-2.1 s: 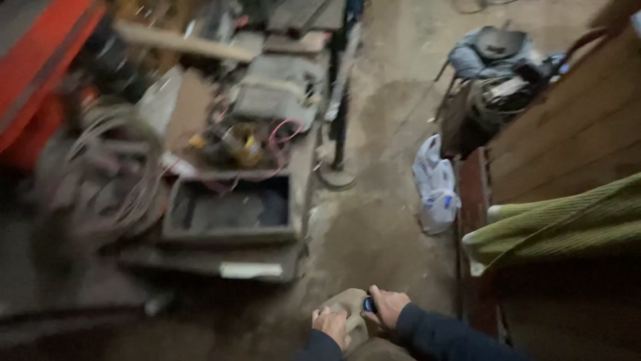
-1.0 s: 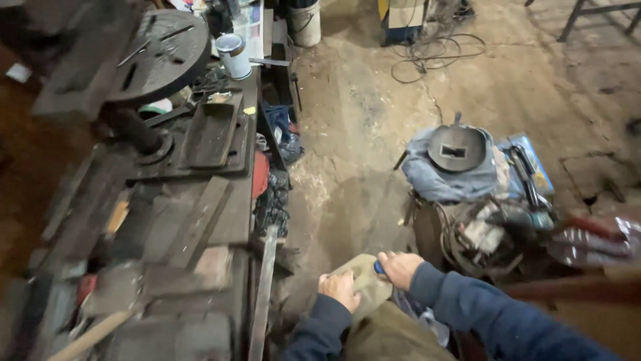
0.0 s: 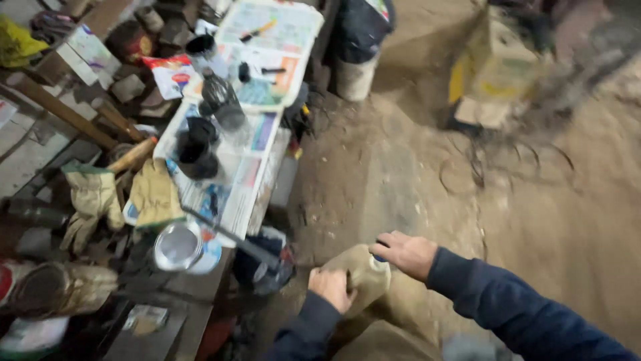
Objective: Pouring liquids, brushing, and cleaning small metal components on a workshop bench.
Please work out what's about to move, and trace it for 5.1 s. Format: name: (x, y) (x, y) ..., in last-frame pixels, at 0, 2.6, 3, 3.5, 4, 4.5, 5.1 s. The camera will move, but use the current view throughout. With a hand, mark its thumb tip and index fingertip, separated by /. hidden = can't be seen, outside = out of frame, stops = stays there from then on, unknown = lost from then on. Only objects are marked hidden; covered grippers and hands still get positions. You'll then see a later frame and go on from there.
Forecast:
beige plastic jug: (359, 278) hidden hidden (288, 2) (278, 2) stops
blue screw cap: (380, 256) (293, 27) stops
clear cut-off plastic bottle cup: hidden outside outside outside outside outside (367, 11)
right hand: (389, 258)/(376, 248) outside outside outside outside outside (379, 11)/(365, 23)

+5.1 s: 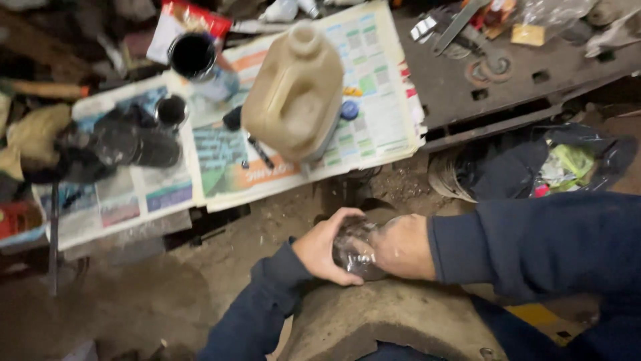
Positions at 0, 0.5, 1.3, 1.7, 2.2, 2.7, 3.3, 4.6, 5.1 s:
beige plastic jug: (294, 96) (294, 96) (294, 96) (294, 96) (294, 96) (294, 96) (294, 96) (301, 177) (320, 126)
clear cut-off plastic bottle cup: (361, 248) (357, 274) (361, 278) (361, 280) (337, 268) (295, 232) (385, 193) (385, 47) (385, 47)
yellow-handled paintbrush: (351, 92) (351, 92) (351, 92) (351, 92) (351, 92) (351, 92) (351, 92) (311, 83) (424, 43)
left hand: (358, 281)/(362, 215) (341, 305)/(349, 239) (340, 308)/(352, 240) (339, 308)/(355, 243) (315, 308)/(316, 238) (296, 272)/(268, 211) (316, 242)/(279, 185) (301, 186)/(291, 148) (333, 122)/(343, 80)
right hand: (391, 258)/(364, 241) (378, 272)/(345, 250) (380, 285)/(360, 270) (388, 295)/(378, 282) (409, 301)/(400, 282) (432, 272)/(440, 252) (410, 221)/(413, 208) (325, 89)/(329, 90) (441, 66)/(448, 42)

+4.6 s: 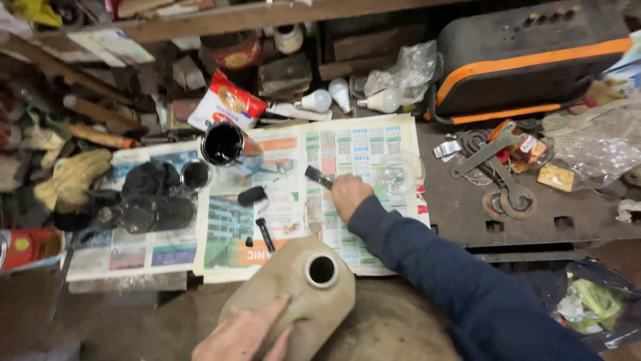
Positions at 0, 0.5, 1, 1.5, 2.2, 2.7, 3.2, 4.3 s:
beige plastic jug: (290, 301) (320, 259) (359, 229) (352, 240) (343, 243) stops
yellow-handled paintbrush: (329, 183) (431, 203) (440, 179) (441, 178) (431, 182) (425, 185) stops
left hand: (284, 327)/(281, 294) (325, 279)/(343, 240) (366, 215)/(374, 202) (363, 214)/(357, 212) (367, 206)/(358, 205) (375, 206)/(361, 206) (372, 211)/(360, 209) (375, 206)/(361, 208)
right hand: (341, 189)/(345, 190) (446, 227)/(457, 207) (456, 198)/(461, 182) (460, 195)/(463, 177) (453, 195)/(456, 180) (449, 197)/(452, 184) stops

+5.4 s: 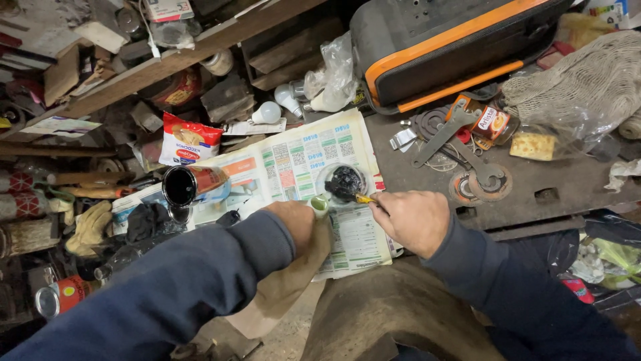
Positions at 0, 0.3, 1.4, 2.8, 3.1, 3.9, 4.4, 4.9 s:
beige plastic jug: (288, 269) (298, 262) outside (262, 255) (274, 250) (278, 238) stops
yellow-handled paintbrush: (359, 198) (354, 192) (358, 184) stops
small black paint roller: (227, 219) (227, 219) (227, 219) (351, 211) (349, 205) (353, 205) (358, 205) (361, 206)
left hand: (316, 227)/(304, 230) (297, 234)/(299, 226) outside (263, 262)/(267, 224) (281, 235)/(270, 213) (300, 222)/(281, 211) (305, 222)/(286, 210) (306, 223)/(284, 213)
right hand: (371, 208)/(379, 205) (366, 207)/(370, 198) (280, 277)/(286, 265) (396, 237)/(383, 214) (398, 241)/(380, 214) (388, 248)/(372, 219) (393, 249)/(379, 219) (393, 248)/(379, 218)

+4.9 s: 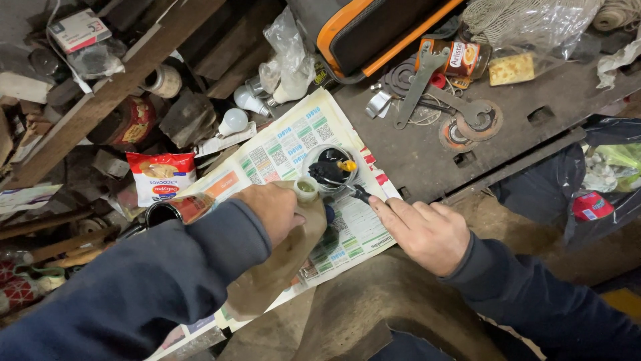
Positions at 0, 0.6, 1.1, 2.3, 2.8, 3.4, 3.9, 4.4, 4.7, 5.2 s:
right hand: (398, 220)/(374, 194) (395, 221)/(371, 195) (395, 221)/(371, 193) (393, 217)/(370, 190) (389, 216)/(371, 190) (385, 217)/(368, 192) stops

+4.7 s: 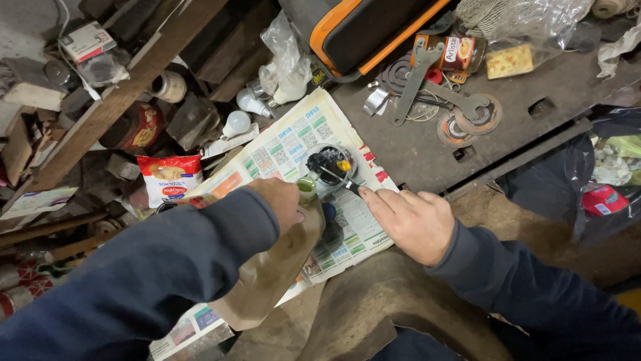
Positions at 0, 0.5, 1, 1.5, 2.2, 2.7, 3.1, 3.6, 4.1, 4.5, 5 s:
beige plastic jug: (275, 255) (278, 256) (274, 253) (274, 255) (276, 257) (276, 257) (276, 257) (272, 244) (221, 247) (211, 252) (185, 269)
small black paint roller: (345, 180) (344, 180) (342, 182) (343, 183) (343, 183) (342, 183) (341, 185) (332, 185) (319, 185) (315, 179) (317, 185)
left hand: (304, 217)/(283, 211) (304, 218)/(287, 212) (297, 211)/(282, 204) (299, 213)/(281, 206) (301, 215)/(285, 208) (301, 216)/(285, 209) (300, 217)/(283, 210) (277, 233)/(262, 219) (217, 253)/(192, 219) (201, 261)/(171, 233) (183, 287)/(134, 255)
right hand: (381, 209)/(364, 188) (380, 209)/(362, 185) (382, 212)/(362, 188) (381, 212)/(361, 188) (381, 212)/(361, 189) (380, 213)/(361, 190) (378, 213)/(358, 190) (355, 203)/(345, 187) (328, 196)/(328, 179) (322, 187)/(322, 171) (356, 195)/(356, 160)

